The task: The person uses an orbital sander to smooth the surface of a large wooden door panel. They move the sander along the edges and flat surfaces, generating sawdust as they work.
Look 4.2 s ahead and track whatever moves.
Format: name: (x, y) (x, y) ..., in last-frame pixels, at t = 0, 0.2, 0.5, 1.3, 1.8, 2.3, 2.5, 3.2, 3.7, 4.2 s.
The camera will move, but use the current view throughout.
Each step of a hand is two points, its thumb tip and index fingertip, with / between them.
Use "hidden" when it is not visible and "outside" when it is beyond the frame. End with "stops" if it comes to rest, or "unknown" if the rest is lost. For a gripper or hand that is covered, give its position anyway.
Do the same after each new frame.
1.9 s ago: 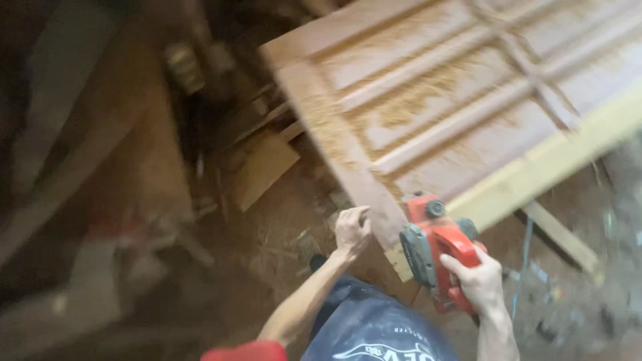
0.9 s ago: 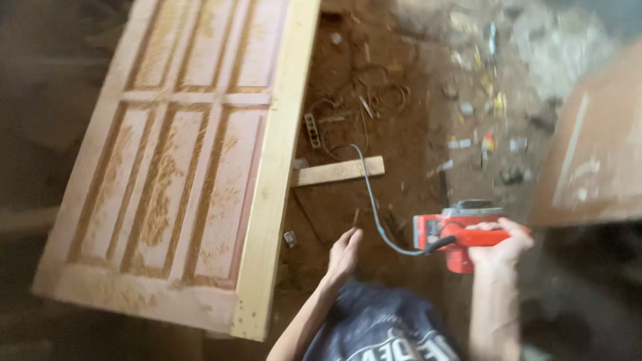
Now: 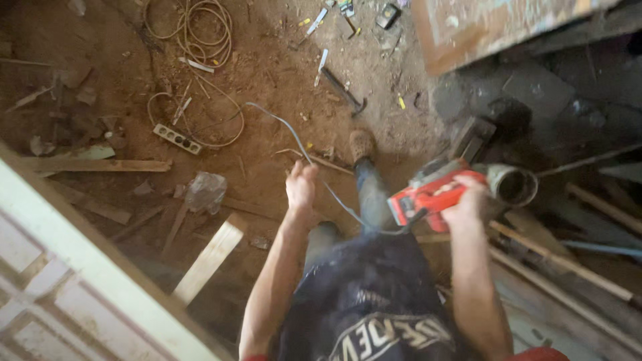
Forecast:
red electric hand planer: (436, 197) (392, 122) (352, 54) (303, 10) stops
left hand: (311, 165)/(315, 163) (315, 154)/(309, 153) (308, 137)/(299, 136) (297, 134)/(289, 135) (239, 113)/(232, 112) (168, 86)/(166, 86) (144, 74)/(144, 75) outside outside outside
right hand: (458, 178)/(460, 182) (392, 124)/(397, 119) (345, 62)/(347, 56) (350, 89)/(355, 84) (305, 90)/(302, 96) (282, 56)/(283, 69) (228, 27)/(225, 31) outside outside outside

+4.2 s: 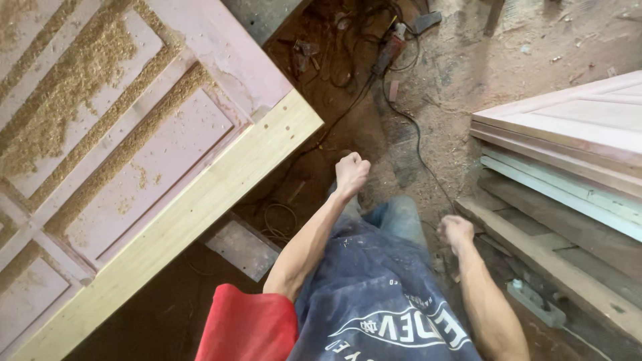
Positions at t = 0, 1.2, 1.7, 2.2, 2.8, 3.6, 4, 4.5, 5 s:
grey and red disc sander: (391, 47) (340, 76) (361, 39) outside (221, 41) (244, 142) (261, 206) (247, 180) (259, 176)
left hand: (362, 165)/(358, 170) (365, 114)/(357, 118) (348, 73)/(342, 79) outside (258, 36)/(249, 66) (265, 167)/(264, 166) (213, 244)/(207, 243) (204, 242)/(192, 242) (206, 239)/(195, 239)
right hand: (443, 218)/(439, 215) (328, 76)/(344, 74) (351, 31)/(351, 39) outside (201, 15)/(209, 50) (225, 173)/(226, 158) (239, 244)/(237, 223) (214, 223)/(212, 202) (222, 225)/(220, 202)

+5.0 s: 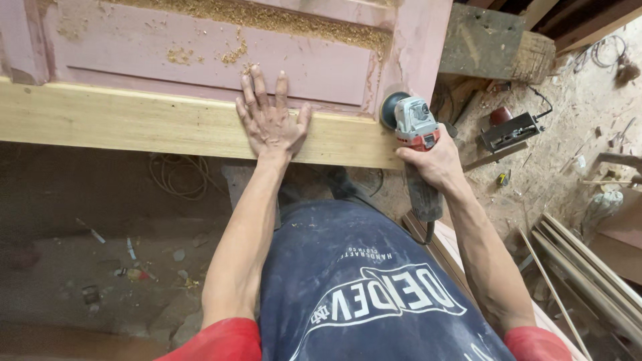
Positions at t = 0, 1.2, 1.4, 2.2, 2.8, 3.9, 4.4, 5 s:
grey and red disc sander: (419, 147) (429, 78) (437, 53) (408, 143) (428, 170) (417, 172) (406, 173) (440, 156)
left hand: (307, 106)/(279, 72) (307, 116)/(286, 78) (305, 118)/(285, 80) (309, 118)/(289, 82) (316, 118)/(293, 82) (352, 126)/(352, 102) (353, 122)/(352, 95) (354, 120)/(355, 91)
right hand: (396, 155)/(419, 135) (411, 79)/(422, 63) (417, 55)/(426, 43) (391, 152)/(410, 130) (410, 171)/(426, 155) (406, 176)/(426, 160) (397, 180)/(417, 162) (428, 156)/(444, 141)

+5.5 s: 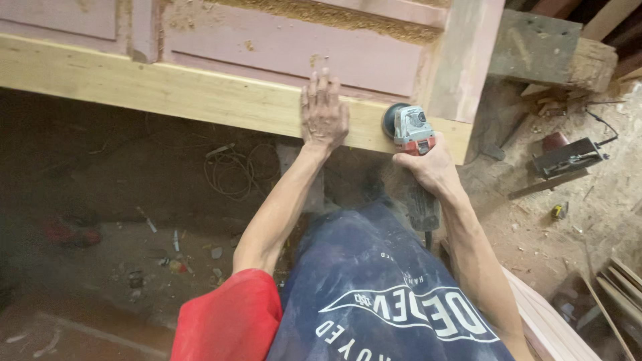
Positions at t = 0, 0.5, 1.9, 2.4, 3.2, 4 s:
grey and red disc sander: (416, 153) (351, 137) (380, 167) (458, 195) (460, 165) (520, 210)
left hand: (341, 105)/(332, 78) (293, 109)/(272, 83) (348, 93)/(353, 69) (358, 112)/(356, 69) (367, 108)/(365, 64) (373, 139)/(371, 99)
right hand: (396, 157)/(418, 139) (335, 149)/(363, 129) (366, 171)/(395, 160) (445, 190)/(467, 191) (444, 169)/(467, 157) (505, 203)/(516, 195)

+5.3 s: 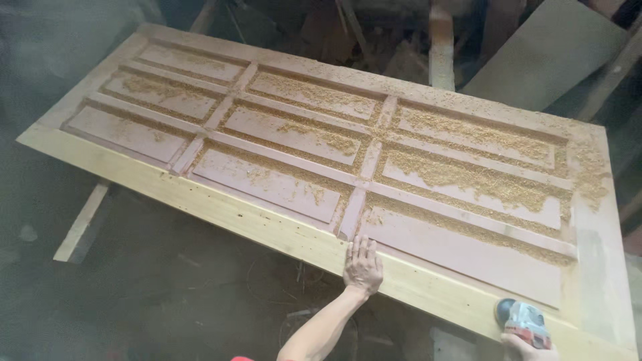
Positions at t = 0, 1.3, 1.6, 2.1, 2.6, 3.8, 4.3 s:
grey and red disc sander: (528, 333) (543, 300) (484, 279) (354, 243) (281, 227) (319, 244) (310, 245)
left hand: (379, 256)/(372, 238) (400, 232)/(394, 220) (403, 233)/(401, 220) (298, 205)/(300, 190) (259, 197)/(260, 181) (300, 221)/(303, 202) (293, 219)/(293, 200)
right hand: (496, 323)/(504, 310) (525, 302)/(537, 299) (470, 285)/(473, 280) (341, 251)/(350, 246) (263, 230)/(292, 225) (298, 243)/(333, 246) (294, 246)/(318, 237)

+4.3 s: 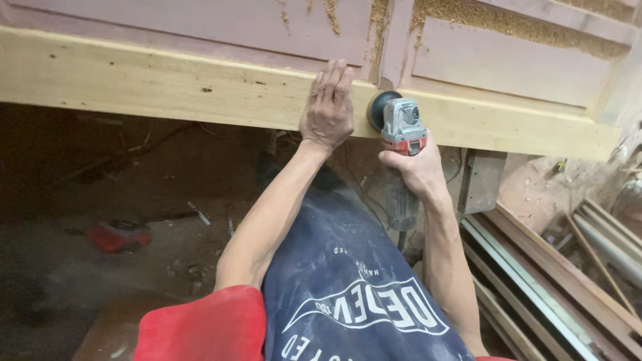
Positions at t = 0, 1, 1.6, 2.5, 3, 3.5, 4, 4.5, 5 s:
grey and red disc sander: (404, 148) (419, 139) (439, 141) (447, 151) (475, 94) (476, 105) (419, 139) (475, 142) (465, 148)
left hand: (345, 95)/(346, 66) (357, 92)/(360, 64) (355, 77)/(336, 44) (347, 72)/(337, 48) (356, 76)/(346, 55) (355, 74)/(347, 53) (359, 60)/(358, 38) (370, 53)/(366, 32) (394, 63)/(388, 38)
right hand: (385, 154)/(404, 131) (399, 147)/(407, 127) (420, 144)/(441, 125) (425, 158)/(436, 136) (455, 110)/(462, 87) (455, 120)/(464, 91) (404, 150)/(428, 122) (456, 141)/(469, 130) (448, 153)/(472, 145)

